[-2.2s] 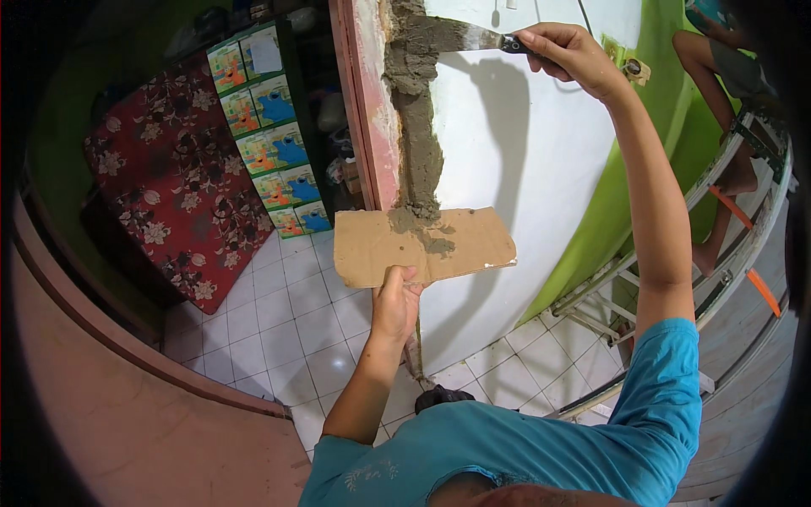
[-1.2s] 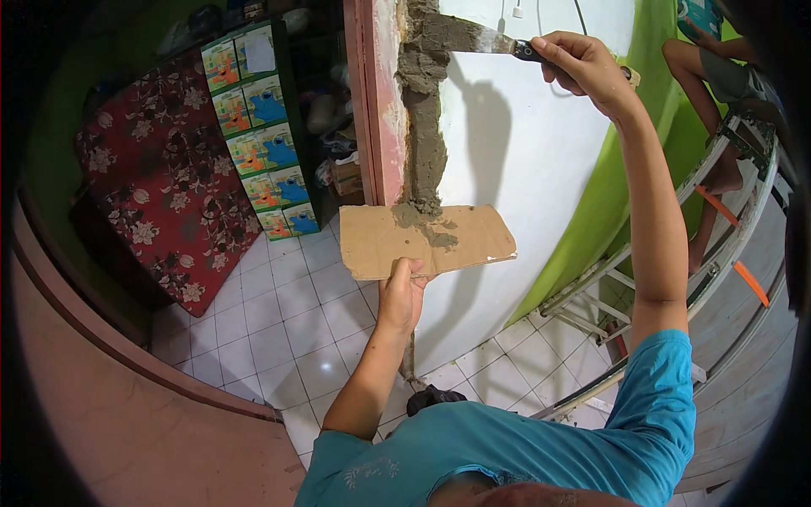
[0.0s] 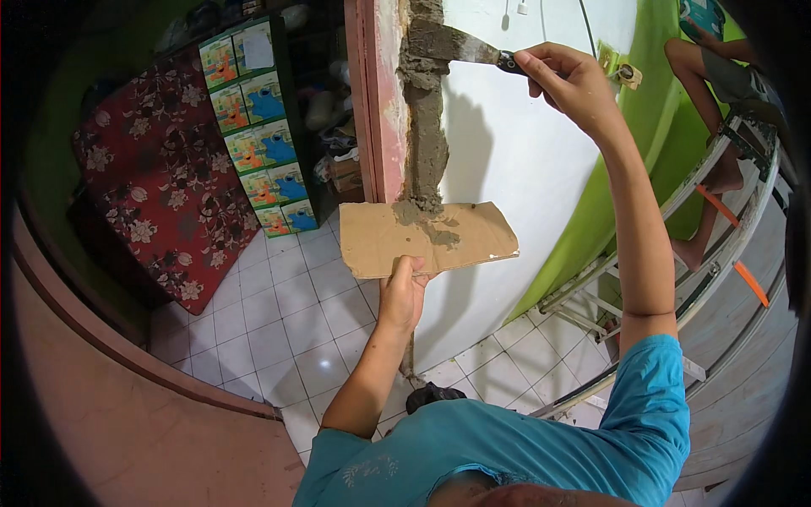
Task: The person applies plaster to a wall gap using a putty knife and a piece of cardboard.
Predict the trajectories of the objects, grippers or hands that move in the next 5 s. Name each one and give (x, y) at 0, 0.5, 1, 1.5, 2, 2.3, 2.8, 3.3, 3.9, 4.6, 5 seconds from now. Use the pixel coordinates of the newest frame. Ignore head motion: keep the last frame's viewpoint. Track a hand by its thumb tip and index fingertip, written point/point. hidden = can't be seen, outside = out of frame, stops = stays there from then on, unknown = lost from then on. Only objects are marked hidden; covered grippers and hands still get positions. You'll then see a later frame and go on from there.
metal putty knife with black handle: (483, 53) (483, 74) (485, 63) (488, 50) (480, 57) (487, 36) (485, 39) (486, 42) (488, 59) (484, 49) (490, 66)
right hand: (518, 54)/(519, 65) (524, 77)/(521, 85) (520, 65)/(516, 74) (525, 51)/(523, 65) (517, 56)/(516, 68) (526, 39)/(521, 48) (520, 43)/(518, 51) (522, 48)/(516, 55) (526, 66)/(518, 78) (522, 59)/(519, 69) (529, 101)/(523, 77)

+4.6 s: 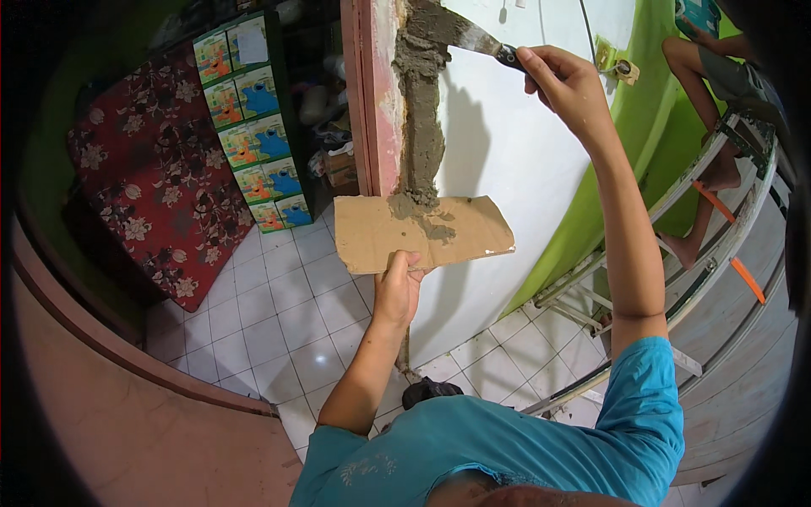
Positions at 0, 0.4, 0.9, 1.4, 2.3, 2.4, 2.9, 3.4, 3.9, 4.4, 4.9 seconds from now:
metal putty knife with black handle: (483, 43) (489, 60) (484, 62) (476, 48) (472, 58) (463, 55) (467, 63) (473, 61) (476, 57) (520, 46) (505, 110)
right hand: (522, 53)/(518, 63) (528, 96)/(523, 71) (531, 91)/(511, 67) (523, 73)/(504, 55) (516, 80)/(497, 64) (516, 80)/(496, 62) (519, 88)/(498, 70) (521, 86)/(500, 70) (525, 81)/(503, 66) (551, 91)/(544, 61) (520, 148)/(521, 128)

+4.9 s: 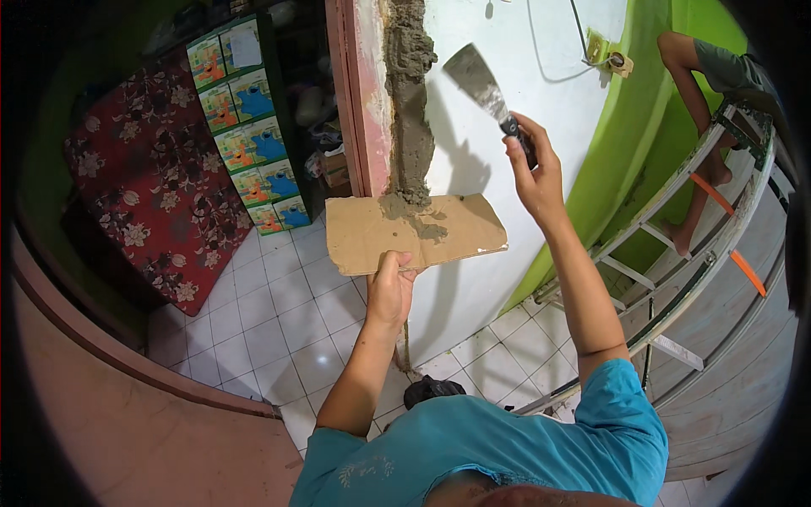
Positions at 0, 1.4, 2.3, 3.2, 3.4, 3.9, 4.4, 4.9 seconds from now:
metal putty knife with black handle: (494, 105) (470, 57) (473, 48) (450, 41) (447, 36) (446, 59) (447, 62) (456, 33)
right hand: (510, 143)/(512, 123) (511, 69)/(488, 47) (514, 58)/(491, 36) (509, 70)/(477, 41) (509, 65)/(477, 38) (505, 86)/(472, 60) (501, 99)/(471, 70) (508, 65)/(481, 38)

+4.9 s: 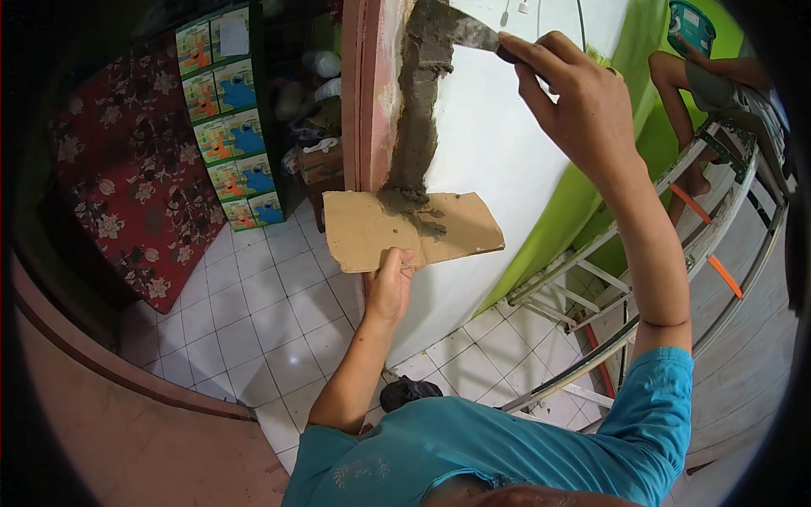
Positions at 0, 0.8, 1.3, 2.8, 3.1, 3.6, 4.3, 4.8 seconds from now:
metal putty knife with black handle: (482, 37) (478, 119) (480, 136) (468, 161) (472, 88) (466, 99) (468, 121) (475, 87)
left hand: (400, 250)/(402, 229) (396, 251)/(394, 222) (391, 253)/(382, 219) (399, 247)/(398, 227) (397, 249)/(396, 228) (394, 249)/(395, 222) stops
right hand: (527, 74)/(506, 45) (500, 151)/(496, 124) (496, 178)/(496, 151) (489, 207)/(484, 182) (485, 134)/(486, 104) (474, 148)/(480, 112) (482, 165)/(488, 128) (507, 105)/(493, 80)

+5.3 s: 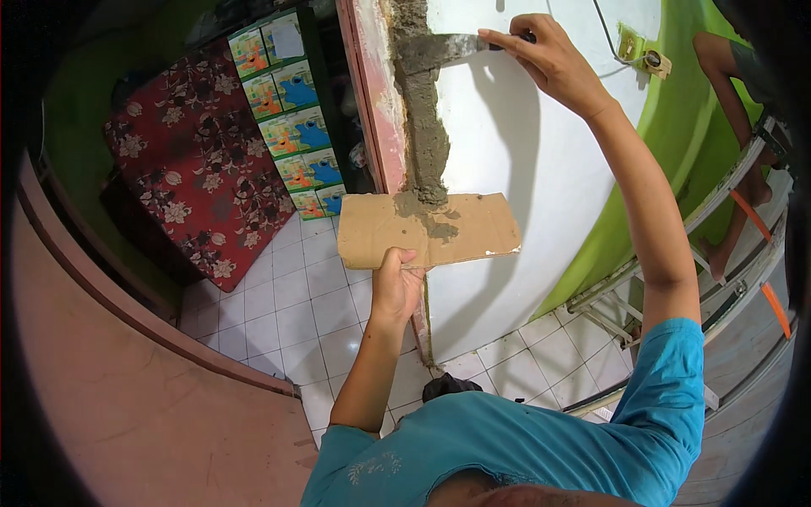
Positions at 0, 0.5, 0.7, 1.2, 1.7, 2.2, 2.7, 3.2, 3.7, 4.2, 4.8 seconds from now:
metal putty knife with black handle: (469, 44) (466, 51) (476, 20) (482, 16) (474, 5) (444, 91) (439, 39) (447, 12) (439, 75) (446, 120) (443, 188)
right hand: (512, 50)/(484, 34) (514, 57)/(482, 43) (517, 40)/(493, 15) (523, 34)/(499, 11) (527, 27)/(501, 3) (500, 125)/(473, 93) (499, 75)/(473, 45) (502, 39)/(475, 14) (490, 115)/(475, 86) (491, 159)/(478, 128) (485, 228)/(467, 194)

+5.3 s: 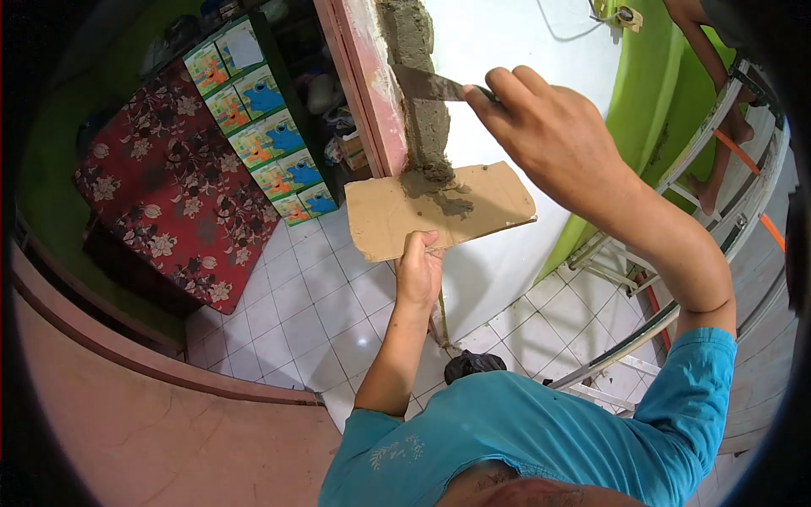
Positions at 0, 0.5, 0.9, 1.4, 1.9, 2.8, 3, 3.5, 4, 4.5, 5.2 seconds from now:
metal putty knife with black handle: (452, 91) (442, 32) (451, 25) (466, 60) (459, 15) outside outside (474, 0) (480, 15) (489, 49) (468, 62)
right hand: (507, 126)/(493, 98) (506, 63)/(485, 41) (513, 44)/(483, 18) (517, 70)/(497, 45) (510, 24)/(490, 0) (501, 5)/outside (505, 1)/outside (519, 15)/outside (523, 28)/(507, 6) (522, 90)/(522, 63) (494, 113)/(498, 84)

